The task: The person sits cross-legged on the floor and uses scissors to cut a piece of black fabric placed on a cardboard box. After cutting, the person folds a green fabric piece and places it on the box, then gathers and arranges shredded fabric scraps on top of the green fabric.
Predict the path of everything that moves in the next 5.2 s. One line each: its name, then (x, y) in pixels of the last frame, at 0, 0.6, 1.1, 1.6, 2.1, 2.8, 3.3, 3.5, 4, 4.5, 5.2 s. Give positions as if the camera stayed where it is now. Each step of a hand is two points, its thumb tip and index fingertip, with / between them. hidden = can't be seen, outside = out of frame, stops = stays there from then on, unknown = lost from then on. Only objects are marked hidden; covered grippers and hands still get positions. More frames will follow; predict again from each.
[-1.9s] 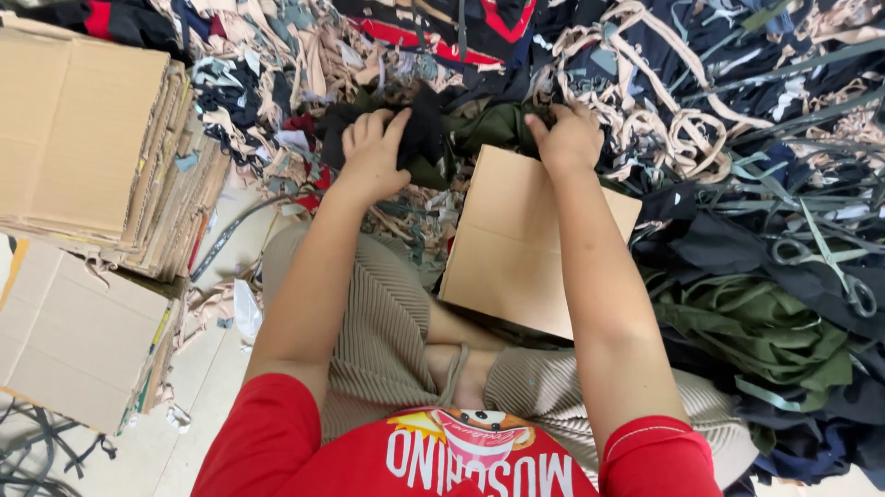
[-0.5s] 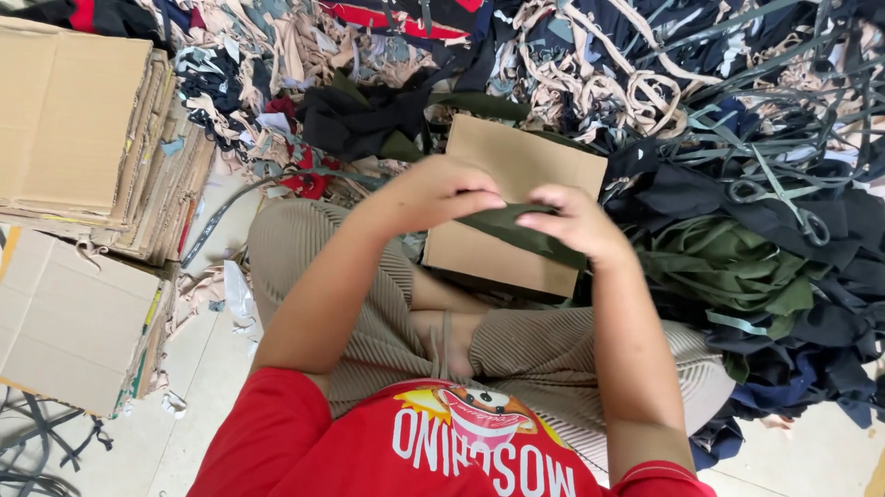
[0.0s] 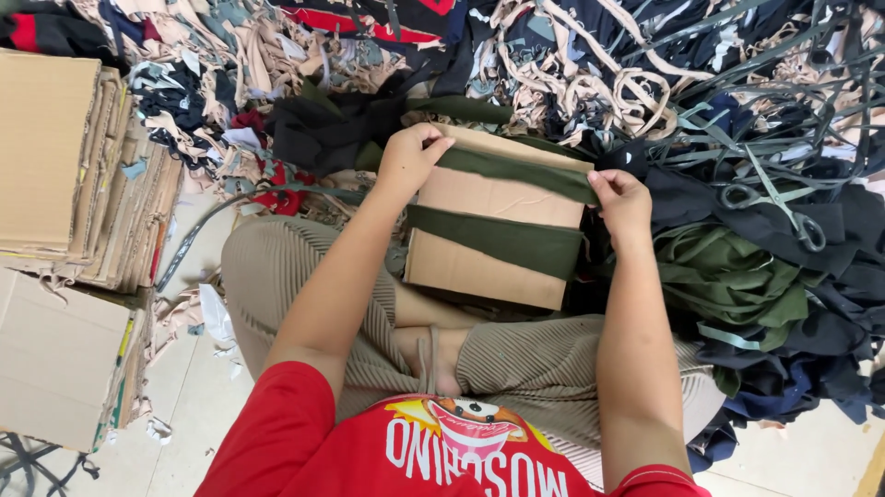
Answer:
tapered dark green fabric strip: (514, 168) (512, 158) (510, 149) stops
tapered dark green fabric strip: (501, 237) (501, 237) (510, 242) (520, 228) (514, 186) (509, 180) (509, 175) (510, 177) (506, 175) (515, 162) (490, 223)
left hand: (446, 140)/(443, 140) (438, 125)/(436, 120) (495, 192)/(496, 184) (465, 206)/(463, 193) (434, 147)/(434, 143) (431, 139)/(423, 134) (428, 129)/(422, 139) (423, 133)/(419, 142) (427, 125)/(423, 133) (431, 116)/(427, 124) (378, 169)/(375, 154)
right hand: (592, 174)/(594, 176) (579, 174)/(592, 158) (541, 232)/(546, 216) (571, 229)/(571, 210) (589, 200)/(596, 193) (591, 194)/(600, 191) (588, 189)/(590, 184) (590, 187)/(594, 181) (595, 170)/(605, 150) (600, 166)/(601, 157) (417, 161)/(405, 150)

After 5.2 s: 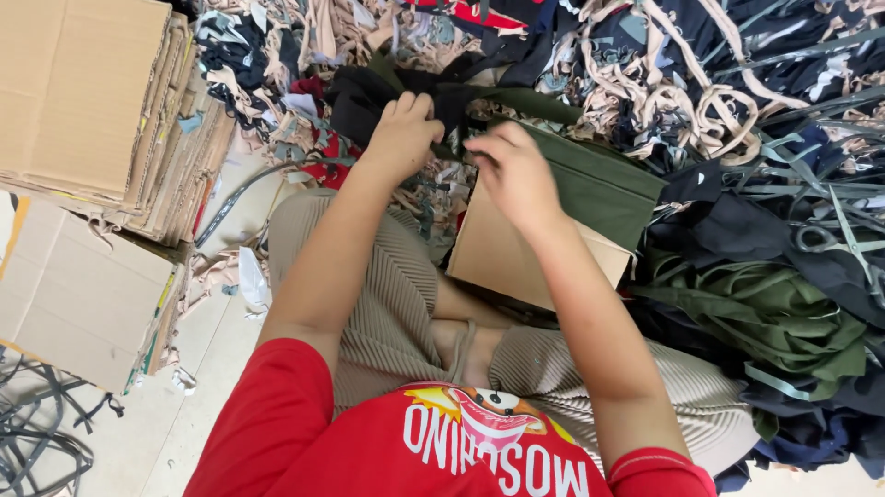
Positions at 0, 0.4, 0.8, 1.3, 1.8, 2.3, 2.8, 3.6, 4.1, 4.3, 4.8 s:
wide dark green fabric piece: hidden (327, 84) (339, 113) (312, 241) hidden (560, 310) (573, 267) (568, 240) (508, 247) stops
wide dark green fabric piece: hidden (402, 82) (438, 77) (413, 135) (403, 132) (403, 132) (403, 132) (403, 132) (427, 129) (426, 130) (424, 117)
crumpled black fabric piece: (366, 104) (344, 93) (325, 84) stops
small black fabric piece: (445, 113) (391, 163) (421, 205) stops
left hand: (429, 156)/(430, 141) (386, 94)/(369, 68) (357, 128)/(358, 120) (415, 106)/(390, 51) (560, 157)/(560, 152) (466, 214)/(460, 199) (483, 185)/(486, 176) (472, 171)/(469, 168) (414, 122)/(424, 104) (409, 99)/(409, 105) (411, 94)/(406, 103)
right hand: (479, 158)/(469, 146) (406, 61)/(409, 40) (503, 46)/(506, 42) (502, 90)/(488, 83) (564, 271)/(561, 239) (631, 249)/(633, 243) (639, 231)/(643, 227) (643, 222)/(646, 220) (564, 154)/(562, 152) (480, 133)/(475, 128) (452, 140)/(449, 140)

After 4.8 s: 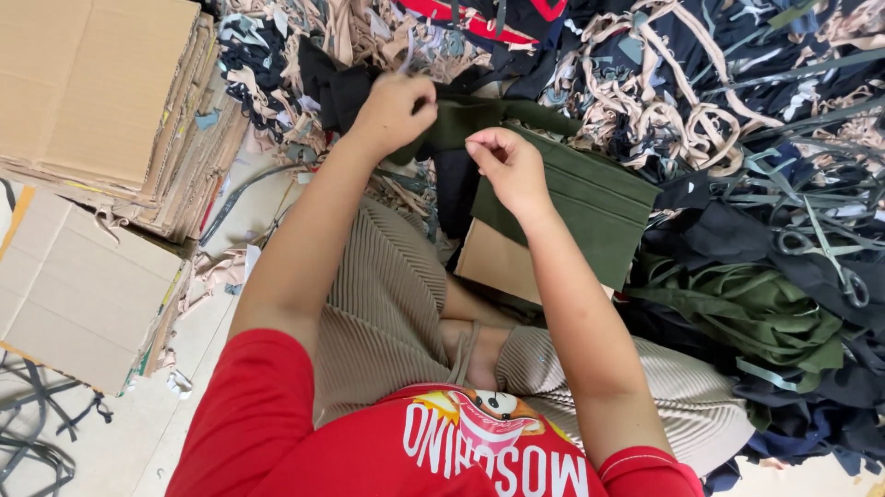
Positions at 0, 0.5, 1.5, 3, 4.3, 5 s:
wide dark green fabric piece: (442, 124) (574, 210) (541, 284) (535, 275) stops
left hand: (431, 103)/(426, 111) (471, 174)/(459, 191) (485, 238)/(487, 227) (478, 220)/(470, 216) (556, 208)/(560, 167) (475, 112)/(482, 97)
right hand: (471, 146)/(468, 145) (606, 188)/(596, 163) (615, 294)/(615, 283) (614, 265)/(617, 259) (578, 202)/(612, 172) (604, 175)/(620, 151)

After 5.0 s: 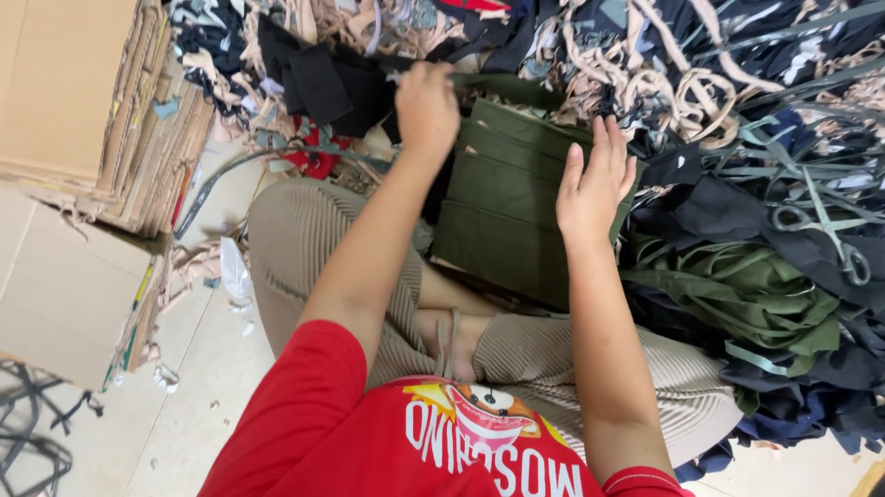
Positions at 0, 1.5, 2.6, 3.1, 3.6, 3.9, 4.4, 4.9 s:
narrow dark green fabric strip: (498, 87) (539, 179) stops
narrow dark green fabric strip: hidden hidden (436, 98) (428, 88) (442, 27) (520, 147) (538, 216) (532, 210)
left hand: (444, 84)/(451, 67) (464, 149)/(457, 141) (482, 179)/(483, 149) (449, 111)/(448, 103) (413, 14)/(407, 22) (511, 148)/(516, 132) (479, 193)/(478, 180) (469, 185)/(464, 173)
right hand: (579, 147)/(597, 120) (615, 209)/(620, 205) (592, 206)/(587, 188) (623, 197)/(614, 188) (551, 145)/(542, 142) (530, 144)/(525, 125) (612, 243)/(612, 233) (605, 239)/(618, 235)

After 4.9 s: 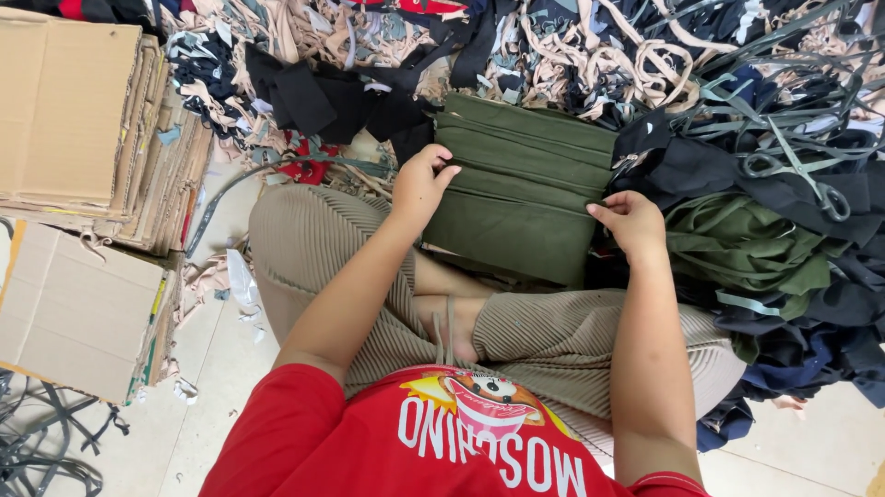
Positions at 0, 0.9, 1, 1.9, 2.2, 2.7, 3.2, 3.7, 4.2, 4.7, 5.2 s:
bunch of pink and grey shredded fabric scraps: hidden hidden hidden (353, 34) outside outside (331, 74) outside outside (559, 153) (542, 157)
left hand: (455, 169)/(448, 158) (470, 189)/(473, 177) (471, 178)/(473, 169) (365, 81)/(360, 74) (271, 39)/(242, 19) (220, 22)/outside (302, 81)/(294, 84) (236, 38)/(237, 23) (254, 73)/(268, 62) (485, 170)/(490, 161) (528, 151)/(515, 120)
right hand: (593, 210)/(606, 205) (571, 207)/(571, 195) (577, 200)/(575, 190) (382, 70)/(370, 62) (273, 1)/outside (265, 31)/outside (337, 130)/(336, 96) outside outside (550, 140)/(551, 122) (564, 137)/(575, 114)

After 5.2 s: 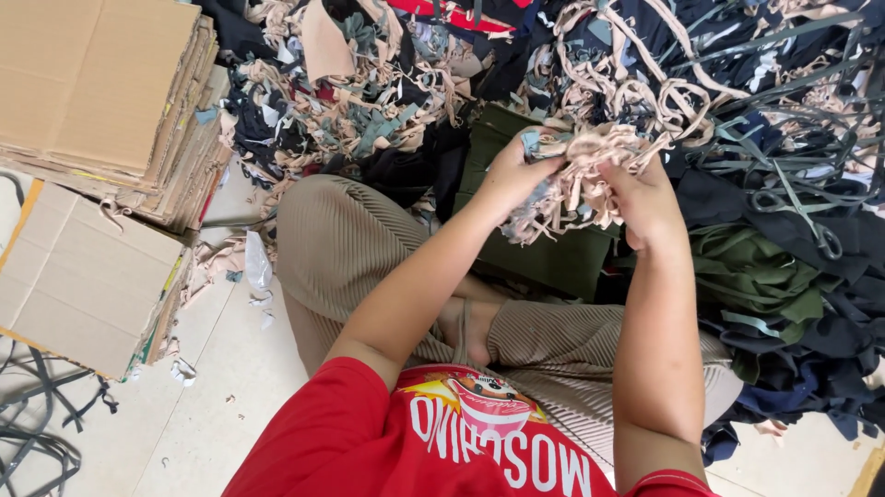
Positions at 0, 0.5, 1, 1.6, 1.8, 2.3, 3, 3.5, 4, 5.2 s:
bunch of pink and grey shredded fabric scraps: (578, 177) (549, 184) (554, 189) (556, 187) (554, 190) (562, 195) (562, 201) (560, 189) (556, 187) (543, 189)
left hand: (567, 169)/(555, 139) (517, 156)/(516, 134) (530, 166)/(532, 137) (531, 167)/(535, 150) (560, 197)/(545, 187) (605, 161)/(608, 138) (620, 167)/(626, 159) (611, 163)/(607, 159) (552, 178)/(549, 144) (566, 271)/(584, 251)
right hand: (603, 160)/(614, 140) (592, 189)/(605, 180) (582, 206)/(602, 199) (600, 195)/(611, 194) (589, 189)/(601, 194) (638, 181)/(643, 173) (602, 191)/(618, 189) (571, 217)/(581, 210) (587, 167)/(616, 146) (603, 257)/(605, 251)

